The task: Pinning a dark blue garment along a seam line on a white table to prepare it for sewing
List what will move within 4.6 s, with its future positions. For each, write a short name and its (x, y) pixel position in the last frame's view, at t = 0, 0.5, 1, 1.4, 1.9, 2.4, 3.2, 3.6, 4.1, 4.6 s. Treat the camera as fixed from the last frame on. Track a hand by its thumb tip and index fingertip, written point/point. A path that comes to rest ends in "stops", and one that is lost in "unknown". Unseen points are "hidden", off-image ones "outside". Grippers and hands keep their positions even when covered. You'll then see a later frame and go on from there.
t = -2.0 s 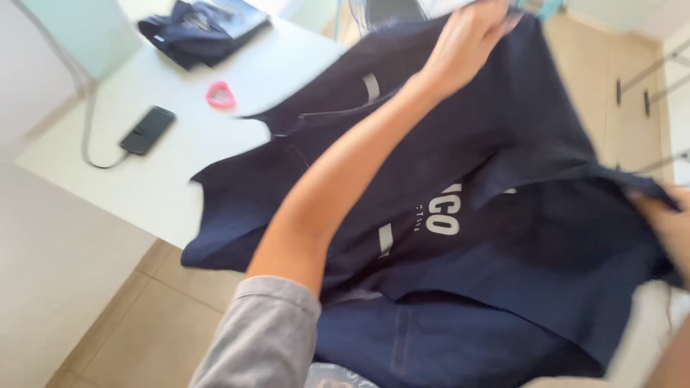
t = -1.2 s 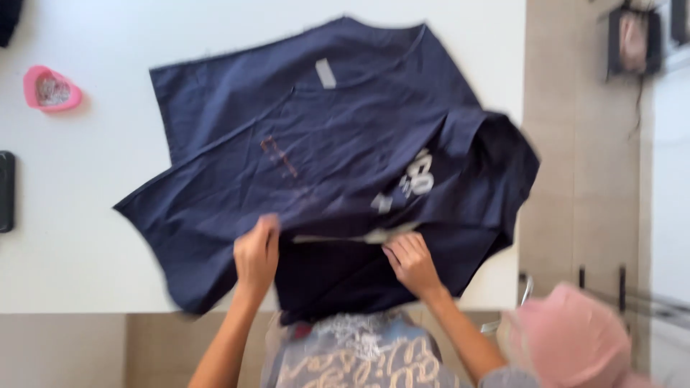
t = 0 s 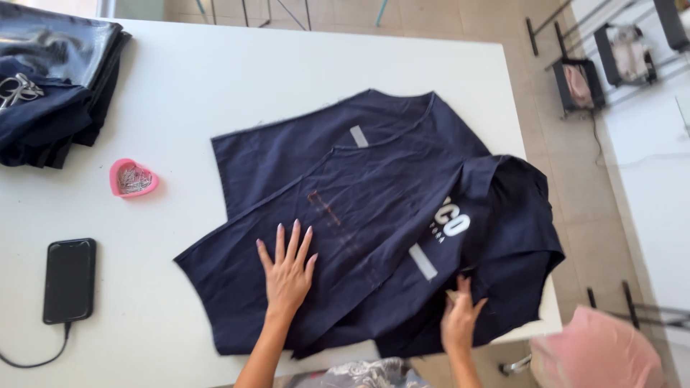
navy blue garment with white logo: (383, 226) (369, 231) (349, 225) (334, 231) (358, 228) (365, 212) (374, 221) (365, 230) (358, 249) (354, 247)
yellow tailor's chalk: hidden (463, 196) (196, 153) (185, 153) stops
left hand: (317, 256)/(310, 229) (304, 289)/(296, 260) (244, 247)/(243, 230) (247, 249)/(239, 234) (205, 336)/(193, 334) (207, 213)/(190, 211) (221, 250)/(211, 254) (198, 281)/(194, 276) (197, 276)/(198, 265) (310, 203)/(308, 197)
right hand: (450, 300)/(461, 280) (467, 197)/(453, 193) (191, 159)/(195, 147) (284, 154)/(284, 142) (390, 160)/(389, 155) (411, 90)/(413, 79) (435, 158)/(446, 156) (489, 126)/(489, 127) (408, 146)/(413, 139) (358, 197)/(354, 199)

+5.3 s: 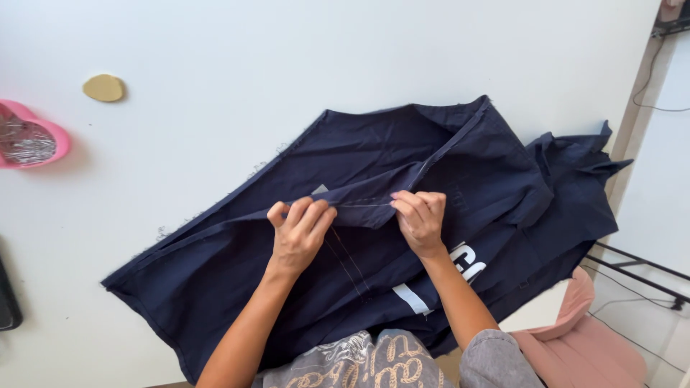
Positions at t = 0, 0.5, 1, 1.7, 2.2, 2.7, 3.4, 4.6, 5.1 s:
navy blue garment with white logo: (372, 248) (374, 247) (371, 245) (379, 234) (377, 222) (401, 211) (404, 211) (403, 226) (403, 222)
left hand: (327, 207)/(331, 215) (335, 244)/(334, 251) (345, 221)/(354, 218) (319, 150)/(305, 142) (366, 114)/(363, 86) (375, 98)/(372, 95) (382, 97)/(380, 95) (371, 101)/(371, 99) (368, 99)/(369, 97)
right hand: (395, 193)/(392, 202) (430, 177)/(427, 182) (442, 193)/(434, 198) (392, 112)/(395, 112) (382, 98)/(387, 97) (456, 56)/(476, 36) (497, 64)/(491, 57) (582, 130)/(566, 135) (527, 141)/(555, 124)

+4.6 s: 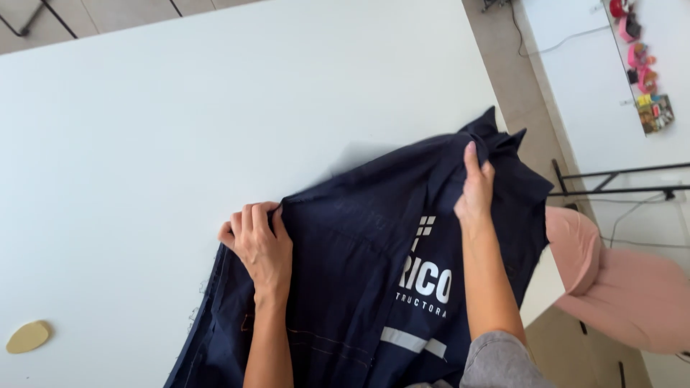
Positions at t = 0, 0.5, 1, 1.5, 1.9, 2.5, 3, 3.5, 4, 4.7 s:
navy blue garment with white logo: (372, 291) (372, 286) (367, 289) (360, 290) (368, 293) (373, 291) (360, 286) (365, 293) (351, 301) (351, 311)
left hand: (276, 208)/(274, 209) (273, 208)/(271, 208) (272, 207)/(269, 206) (273, 206)/(267, 203) (310, 194)/(296, 182) (321, 130)/(316, 129) (343, 117)/(320, 120) (292, 216)/(301, 204) outside outside
right hand: (468, 136)/(461, 143) (434, 162)/(448, 139) (414, 154)/(428, 127) (344, 166)/(342, 136) (442, 150)/(462, 146) (435, 138)/(434, 139) (430, 126)/(423, 129) (440, 132)/(440, 129) (436, 251)/(447, 222) (420, 186)/(413, 181)

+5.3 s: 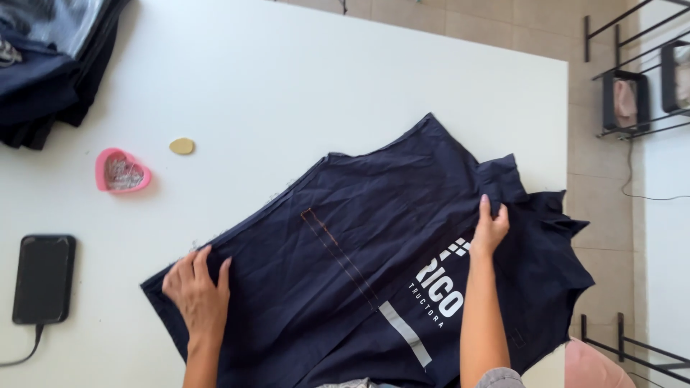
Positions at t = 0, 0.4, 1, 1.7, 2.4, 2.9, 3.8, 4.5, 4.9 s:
navy blue garment with white logo: (377, 269) (379, 265) (376, 275) (371, 266) (379, 272) (346, 278) stops
left hand: (226, 260)/(207, 249) (225, 250)/(223, 253) (210, 257)/(203, 261) (162, 321)/(168, 326) (181, 328)/(184, 327) (282, 250)/(270, 223) (231, 294)/(207, 268) (197, 257)/(197, 241) (230, 221)/(229, 211)
right hand: (486, 197)/(488, 198) (487, 200)/(490, 201) (483, 202)/(486, 204) (491, 202)/(508, 206) (326, 185)/(328, 158) (323, 180)/(323, 156) (143, 158)/(138, 153) (132, 155)/(127, 151) (132, 163)/(132, 157)

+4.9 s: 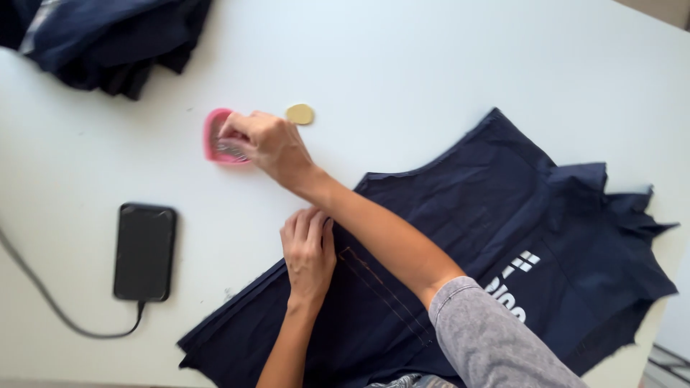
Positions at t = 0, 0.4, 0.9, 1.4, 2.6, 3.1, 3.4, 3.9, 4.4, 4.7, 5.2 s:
navy blue garment with white logo: (431, 291) (431, 280) (442, 283) (446, 285) (446, 276) (444, 274) (442, 278) (443, 275) (447, 282) stops
left hand: (326, 221)/(328, 211) (399, 176)/(389, 174) (419, 223)/(425, 213) (417, 222)/(433, 221) (416, 180)/(416, 182) (422, 179)/(420, 179) (425, 191)/(424, 193) (413, 187)/(405, 165) (415, 182)/(411, 180) (416, 184)/(413, 182) (423, 182)/(420, 182)
right hand: (223, 143)/(225, 137) (430, 176)/(437, 177) (447, 187)/(444, 186) (459, 193)/(454, 188) (432, 195)/(435, 194) (428, 177)/(431, 179) (433, 186)/(436, 188) (426, 172)/(429, 173) (433, 174)/(429, 173) (429, 177)/(426, 178) (432, 181)/(432, 180)

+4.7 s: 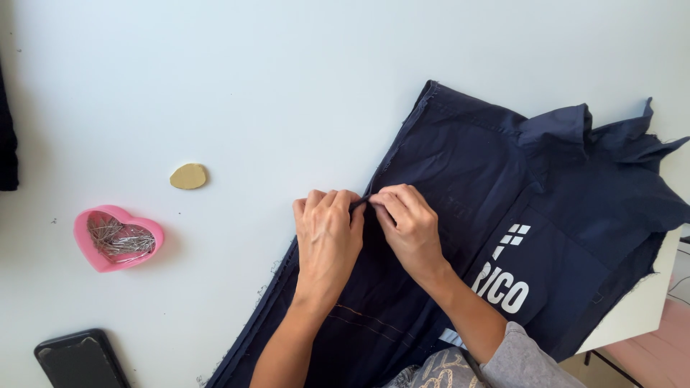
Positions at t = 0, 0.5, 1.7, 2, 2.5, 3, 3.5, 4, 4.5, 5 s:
navy blue garment with white logo: (431, 291) (433, 296) (435, 301) (434, 302) (434, 302) (437, 299) (437, 302) (434, 303) (401, 303) (403, 310)
left hand: (363, 210)/(359, 209) (367, 211)/(365, 209) (368, 208)/(367, 205) (370, 207)/(369, 206) (369, 210)/(368, 209) (372, 205)/(369, 207) (365, 204)/(369, 207) (366, 208)/(369, 208) (363, 193)/(355, 199) (368, 178)/(352, 173)
right hand: (375, 196)/(371, 201) (378, 203)/(377, 205) (380, 201)/(379, 203) (382, 198)/(382, 200) (378, 196)/(379, 197) (379, 203)/(379, 207) (379, 207)/(382, 211) (378, 207)/(378, 206) (310, 166)/(308, 162) (161, 220)/(141, 218)

